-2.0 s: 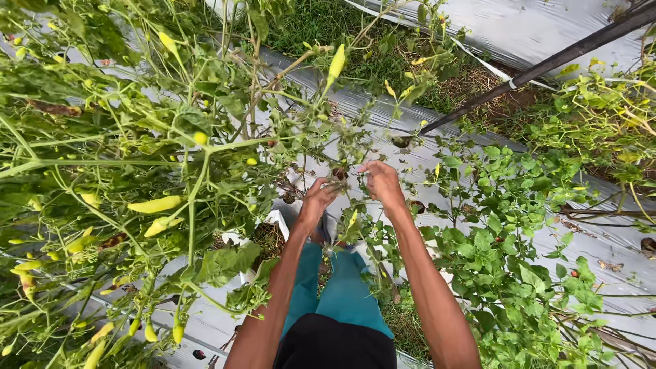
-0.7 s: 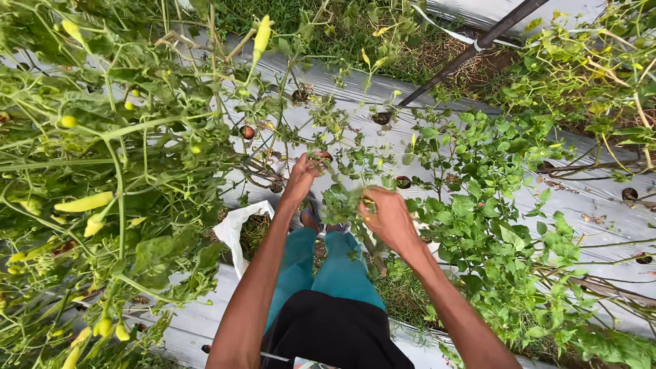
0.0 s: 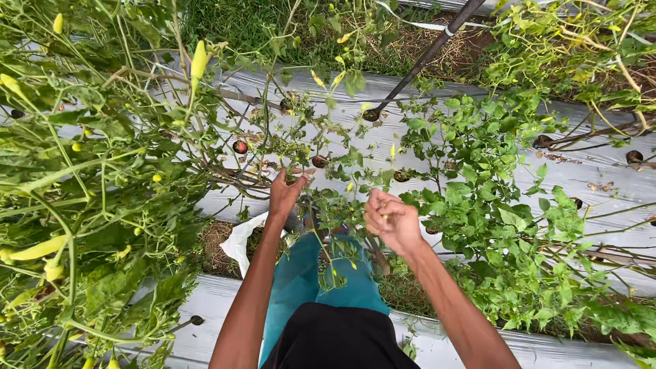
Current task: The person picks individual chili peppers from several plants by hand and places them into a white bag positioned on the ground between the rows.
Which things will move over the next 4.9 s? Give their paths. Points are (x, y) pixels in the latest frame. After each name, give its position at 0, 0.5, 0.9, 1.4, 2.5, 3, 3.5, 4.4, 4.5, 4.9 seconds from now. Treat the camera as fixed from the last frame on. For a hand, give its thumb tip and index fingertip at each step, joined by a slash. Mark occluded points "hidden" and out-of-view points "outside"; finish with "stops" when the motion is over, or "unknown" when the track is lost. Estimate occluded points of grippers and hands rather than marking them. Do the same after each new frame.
small yellow-green chili pepper: (393, 152) (393, 158) (408, 184) (391, 212) (447, 124) (385, 136) hidden hidden hidden hidden
short pale green chili pepper: (365, 107) (365, 107) (365, 107) (365, 107) (365, 107) (374, 126) (383, 143) (398, 171) (394, 172) hidden
slender yellow chili pepper: (318, 80) (318, 80) (318, 80) (318, 80) (318, 80) (318, 80) (318, 80) (381, 139) (382, 140) (376, 145)
left hand: (307, 179)/(301, 173) (306, 186)/(304, 179) (304, 174)/(297, 165) (294, 95)/(296, 84) (333, 136)/(341, 136) (325, 131)/(333, 131) (335, 131)/(340, 129) (355, 168)/(362, 163) (351, 171)/(360, 166) (344, 173)/(343, 181)
right hand: (379, 214)/(374, 207) (388, 166)/(389, 166) (393, 194)/(394, 200) (376, 224)/(373, 229) (439, 127)/(425, 122) (360, 151)/(362, 157) (358, 173)/(349, 177) (387, 174)/(377, 179) (385, 167)/(372, 183) (363, 174)/(362, 163)

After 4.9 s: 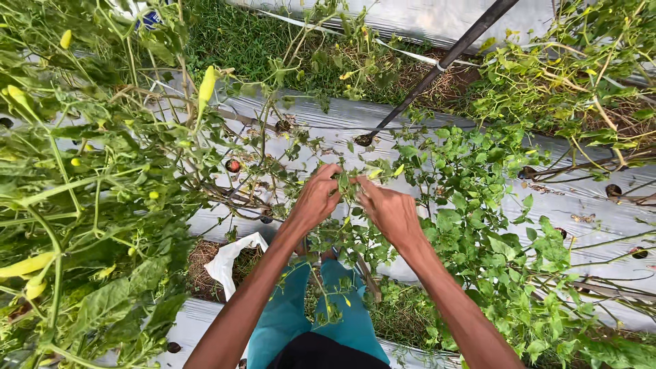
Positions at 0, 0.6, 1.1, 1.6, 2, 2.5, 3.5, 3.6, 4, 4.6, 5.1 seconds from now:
slender yellow chili pepper: (374, 173) (359, 192) (377, 213) hidden hidden hidden hidden hidden hidden hidden hidden
slender yellow-green chili pepper: (399, 171) (399, 171) (364, 220) (370, 216) (374, 217) (378, 218) hidden hidden hidden hidden hidden
left hand: (340, 197)/(338, 206) (354, 196)/(362, 195) (359, 202)/(366, 203) (358, 201)/(364, 201) (350, 208)/(360, 210) (339, 195)/(351, 191) (323, 185)/(330, 180) (323, 199)/(331, 194) (290, 211)/(305, 216) (282, 223)/(296, 226) (280, 205)/(284, 211)
right hand: (359, 200)/(359, 189) (370, 193)/(373, 193) (371, 214)/(370, 223) (368, 205)/(360, 213) (361, 215)/(358, 213) (376, 209)/(362, 204) (389, 186)/(380, 195) (396, 180)/(385, 189) (322, 145)/(316, 142) (294, 166)/(299, 169) (311, 187)/(312, 181)

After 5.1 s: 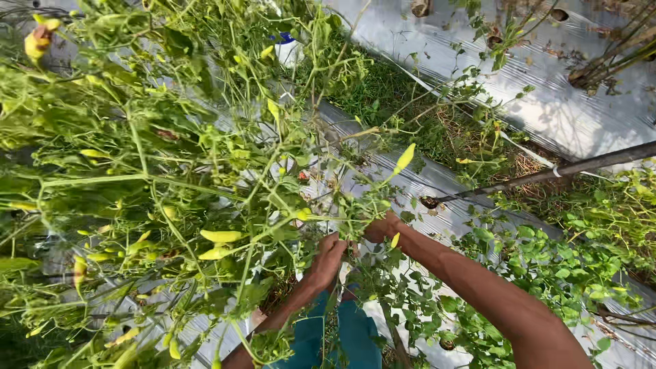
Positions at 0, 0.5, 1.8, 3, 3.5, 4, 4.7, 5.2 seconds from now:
small pale green chili pepper: hidden hidden (397, 154) (397, 154) (431, 200) (434, 219) (423, 240) (414, 256)
left hand: (350, 238)/(347, 244) (342, 274)/(339, 276) (357, 202)/(348, 197) (419, 203)/(412, 209) (418, 206)/(410, 215) (422, 218)/(410, 224) (419, 213)/(410, 209) (419, 212)/(407, 213)
right hand: (378, 231)/(380, 226) (367, 233)/(368, 230) (445, 184)/(432, 185) (464, 212)/(454, 192) (438, 217)/(439, 230) (442, 233)/(440, 217) (432, 233)/(427, 225) (412, 246)/(429, 270)

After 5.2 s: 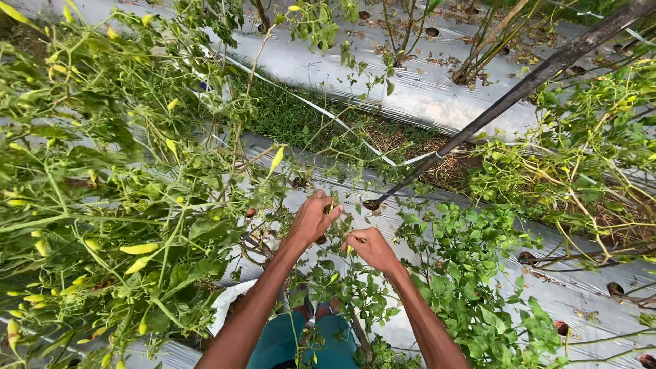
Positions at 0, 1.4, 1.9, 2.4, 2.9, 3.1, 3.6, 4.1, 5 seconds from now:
left hand: (343, 211)/(336, 215) outside/(213, 367) outside outside outside outside outside outside outside
right hand: (344, 241)/(361, 256) (327, 299)/(312, 299) outside outside/(215, 362) outside/(191, 350) (170, 298)/(195, 269) (189, 290)/(180, 295) (142, 307)/(153, 290) (190, 313)/(181, 314)

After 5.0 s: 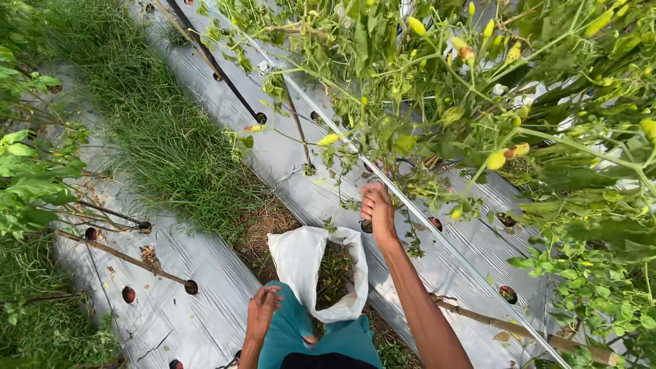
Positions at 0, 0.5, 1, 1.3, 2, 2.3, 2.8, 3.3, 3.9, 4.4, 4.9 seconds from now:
left hand: (274, 290)/(283, 292) (271, 255)/(281, 253) (213, 128)/(230, 128) (248, 149)/(258, 153) (239, 159)/(247, 166) (237, 166)/(246, 171) (235, 174)/(244, 179) (228, 182)/(236, 188) (237, 203)/(242, 208) (232, 186)/(239, 179) (277, 175)/(289, 161)
right hand: (371, 200)/(364, 196) (307, 208)/(295, 212) (268, 132)/(264, 150) (266, 135)/(268, 150) (284, 203)/(277, 208) (328, 183)/(320, 189) (327, 194)/(321, 201) (317, 207)/(310, 206) (300, 131)/(304, 146) (296, 184)/(292, 195) (296, 190)/(300, 188)

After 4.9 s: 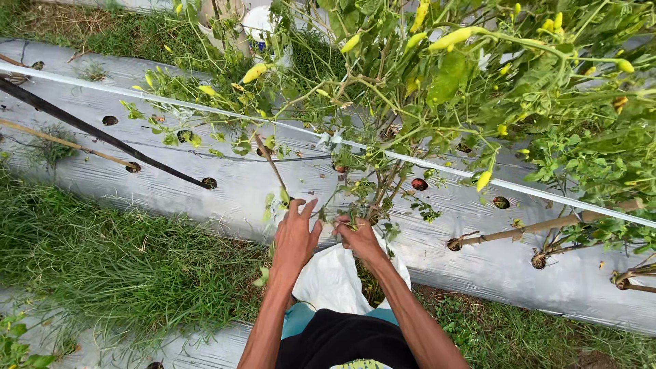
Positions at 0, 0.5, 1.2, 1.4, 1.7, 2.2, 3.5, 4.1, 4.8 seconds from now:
left hand: (318, 228)/(318, 208) (294, 252)/(307, 243) (294, 263)/(305, 252) (294, 264)/(305, 252) (295, 265)/(307, 253) (298, 260)/(307, 249) (366, 163)/(398, 166) (578, 107)/(639, 86) (463, 151)/(493, 125)
right hand: (334, 230)/(334, 225) (351, 233)/(342, 226) (333, 175)/(332, 175) (330, 172)/(329, 171) (339, 171)/(338, 179) (368, 196)/(364, 194) (455, 168)/(502, 165) (464, 184)/(455, 190) outside

